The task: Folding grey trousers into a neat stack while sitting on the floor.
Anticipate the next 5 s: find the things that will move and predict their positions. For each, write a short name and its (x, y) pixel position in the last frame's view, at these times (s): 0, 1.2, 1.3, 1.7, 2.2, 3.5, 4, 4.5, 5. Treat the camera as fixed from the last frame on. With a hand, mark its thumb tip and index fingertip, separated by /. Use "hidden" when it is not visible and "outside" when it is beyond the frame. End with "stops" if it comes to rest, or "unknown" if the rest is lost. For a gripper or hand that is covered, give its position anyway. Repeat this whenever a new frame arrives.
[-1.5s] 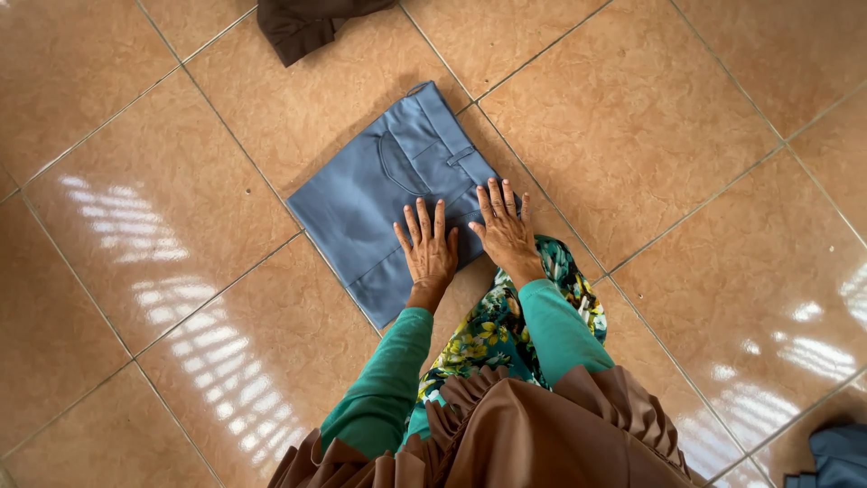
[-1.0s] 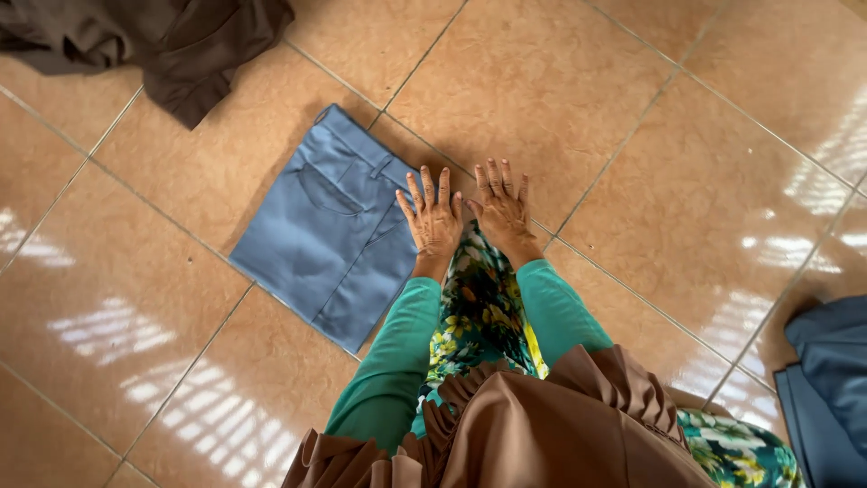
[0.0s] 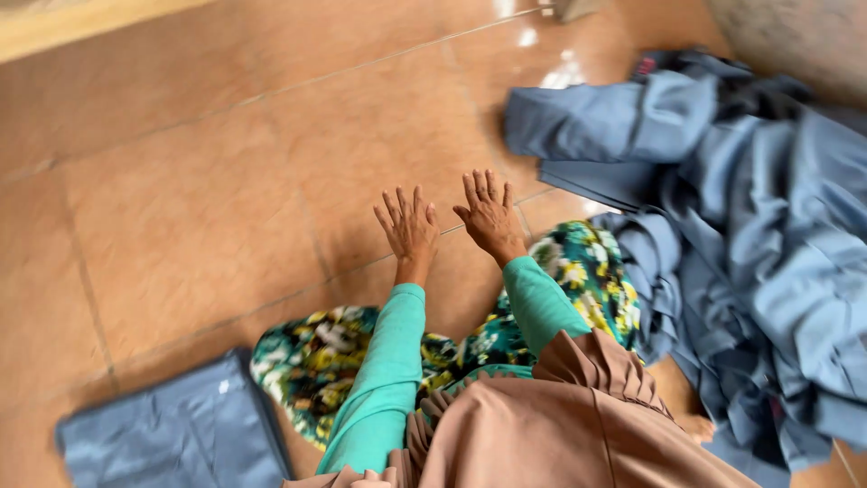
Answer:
grey trousers: (612, 119) (587, 110) (581, 111) (543, 131) (570, 116) (575, 134) (570, 130) (570, 129) (534, 130)
left hand: (431, 206)/(416, 188) (597, 91)/(597, 81) (600, 82)/(582, 67) (556, 134)/(545, 110) (486, 157)/(492, 170) (521, 163)/(506, 161) (484, 194)/(455, 189) (484, 134)/(482, 129) (462, 205)/(425, 179)
right hand: (455, 208)/(468, 175) (605, 123)/(614, 111) (575, 147)/(579, 125) (532, 193)/(549, 151) (627, 114)/(626, 120) (627, 143)/(627, 145) (618, 130)/(621, 136) (634, 115)/(635, 122) (590, 81)/(592, 92)

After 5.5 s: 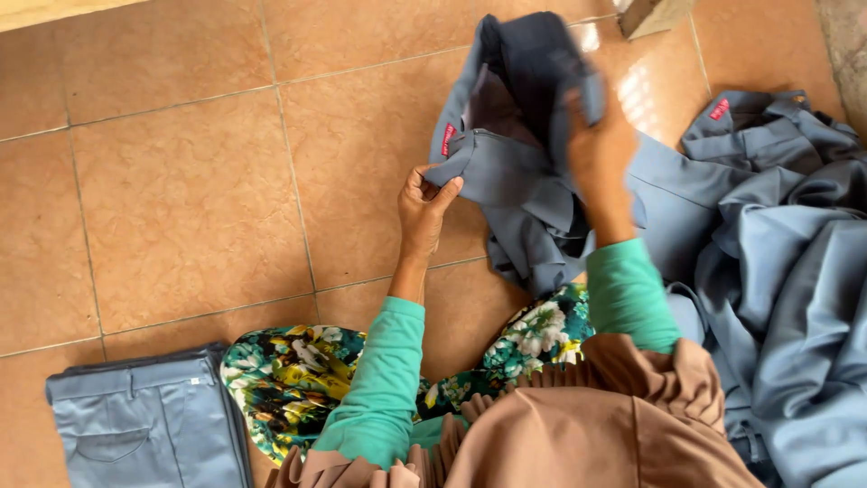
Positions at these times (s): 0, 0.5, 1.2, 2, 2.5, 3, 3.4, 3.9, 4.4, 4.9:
grey trousers: (526, 156) (475, 183) (437, 188) (359, 217) (306, 234) (316, 238) (315, 229) (313, 231) (307, 228) (339, 211)
left hand: (457, 185)/(446, 170) (362, 206)/(345, 195) (355, 217)/(374, 220) (320, 235)/(337, 228) (181, 292)/(211, 293) (320, 251)/(337, 264) (265, 241)/(274, 244) (317, 239)/(317, 245) (245, 280)/(263, 273) (201, 262)/(223, 242)
right hand: (572, 97)/(597, 68) (424, 215)/(423, 198) (466, 234)/(455, 224) (397, 304)/(380, 286) (416, 254)/(420, 241) (414, 272)/(413, 243) (432, 290)/(422, 266) (399, 303)/(389, 287) (461, 213)/(451, 215) (506, 189)/(509, 192)

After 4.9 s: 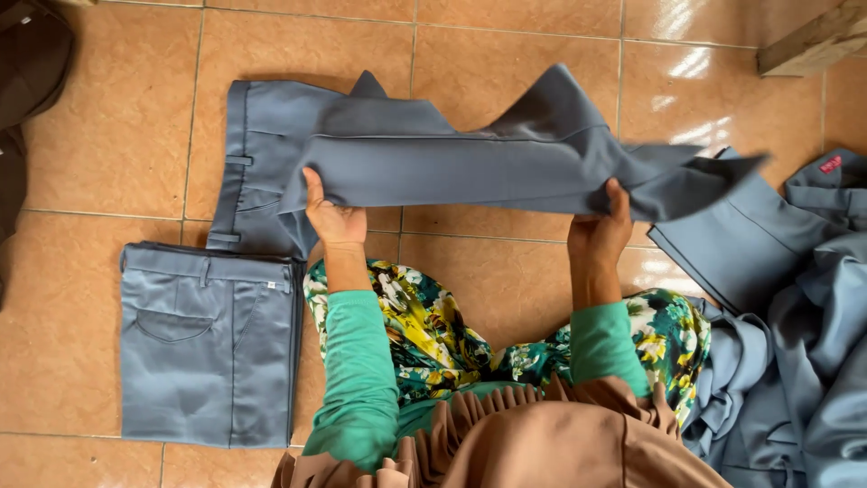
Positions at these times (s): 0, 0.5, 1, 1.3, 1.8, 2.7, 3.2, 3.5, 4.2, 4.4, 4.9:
grey trousers: (440, 163) (409, 183) (405, 184) (408, 180) (411, 187) (410, 182) (410, 182) (410, 182) (402, 181) (405, 178) (502, 208)
left hand: (305, 171)/(326, 159) (284, 194)/(284, 219) (424, 237)/(410, 235) (419, 233)/(394, 223) (409, 233)/(390, 218) (465, 214)/(468, 201) (436, 167)/(426, 143) (493, 191)/(491, 164) (453, 198)/(439, 176) (469, 199)/(455, 178) (609, 261)/(606, 231)
right hand: (611, 187)/(611, 190) (535, 258)/(525, 278) (564, 221)/(585, 216) (564, 213)/(579, 215) (571, 259)/(579, 260) (542, 208)/(563, 182) (566, 184)/(578, 163) (519, 188)/(529, 163) (576, 221)/(596, 220) (605, 206)/(620, 198) (793, 244)/(805, 208)

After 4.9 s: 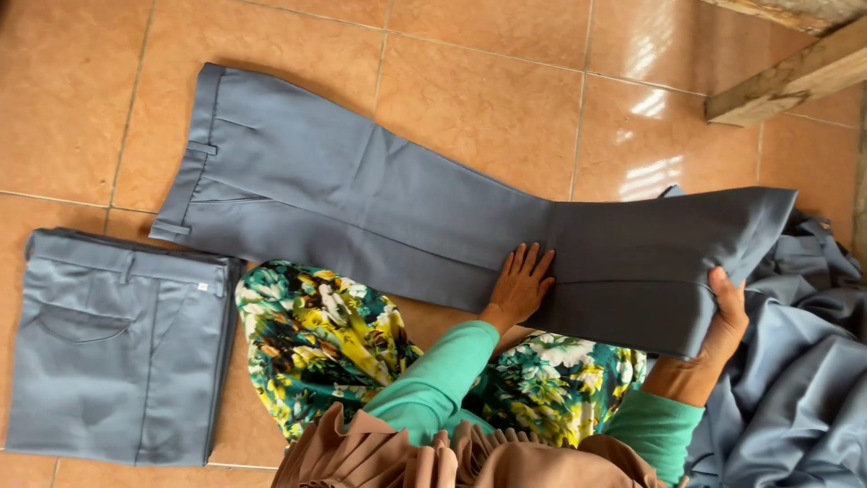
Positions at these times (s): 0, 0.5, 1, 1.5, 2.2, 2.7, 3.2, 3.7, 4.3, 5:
grey trousers: (454, 224) (388, 204) (371, 198) (374, 187) (374, 187) (382, 205) (429, 217) (463, 220) (452, 212) (448, 210)
left hand: (552, 279)/(550, 250) (500, 217)/(507, 220) (410, 226)/(392, 207) (434, 214)/(429, 186) (441, 179)/(434, 150) (423, 246)/(413, 220) (468, 253)/(453, 231) (494, 232)/(511, 235) (385, 229)/(379, 214) (436, 237)/(437, 211)
right hand: (715, 278)/(724, 245) (537, 225)/(559, 196) (478, 235)/(482, 222) (509, 228)/(522, 207) (521, 198)/(539, 177) (533, 255)/(565, 235) (588, 257)/(603, 236) (501, 239)/(530, 194) (493, 266)/(505, 242) (450, 228)/(456, 204)

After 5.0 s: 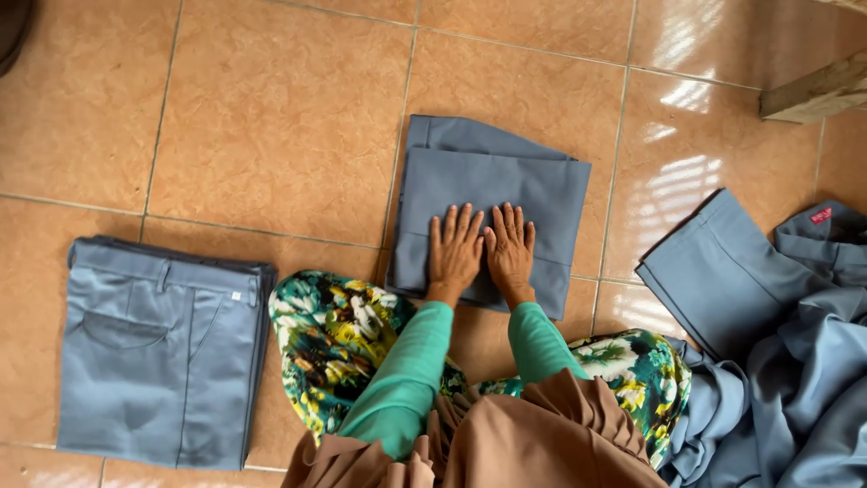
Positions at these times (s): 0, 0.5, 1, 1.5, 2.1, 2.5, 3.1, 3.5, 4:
grey trousers: (488, 214) (488, 214) (488, 214) (488, 214) (488, 214) (494, 218) (450, 241) (446, 218) (485, 208)
left hand: (474, 239)/(477, 212) (489, 195)/(486, 167) (475, 183)/(471, 156) (475, 182)/(472, 155) (467, 185)/(461, 159) (426, 251)/(392, 227) (413, 279)/(411, 268) (494, 249)/(469, 225) (457, 270)/(457, 275)
right hand: (489, 230)/(496, 206) (508, 192)/(520, 166) (518, 156)/(536, 151) (586, 132)/(595, 146) (547, 236)/(563, 213) (489, 312)/(521, 268) (513, 324)/(507, 279) (475, 313)/(481, 290) (510, 291)/(507, 286)

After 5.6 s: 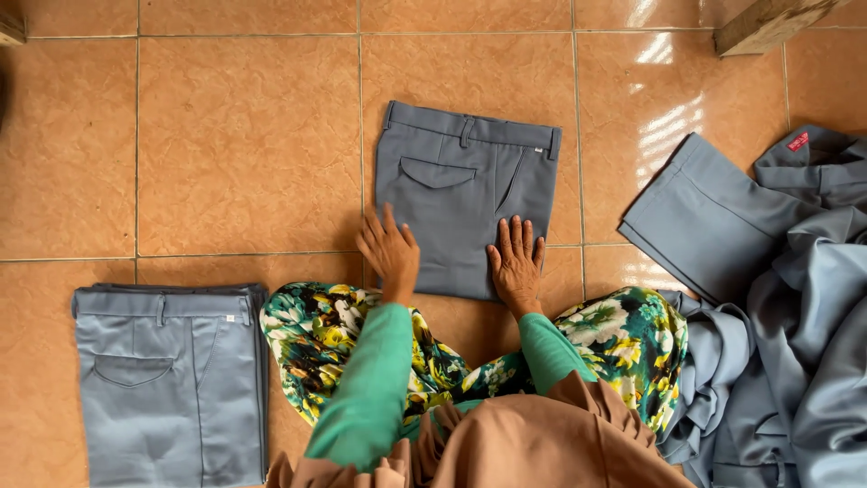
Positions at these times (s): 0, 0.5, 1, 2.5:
grey trousers: (463, 199) (459, 200) (451, 235) (177, 374)
left hand: (409, 226)/(395, 210) (504, 277)/(492, 291) (481, 317)/(466, 321) (235, 458)/(218, 460)
right hand: (488, 248)/(502, 220) (522, 262)/(552, 248) (526, 201)/(540, 209) (244, 316)/(262, 271)

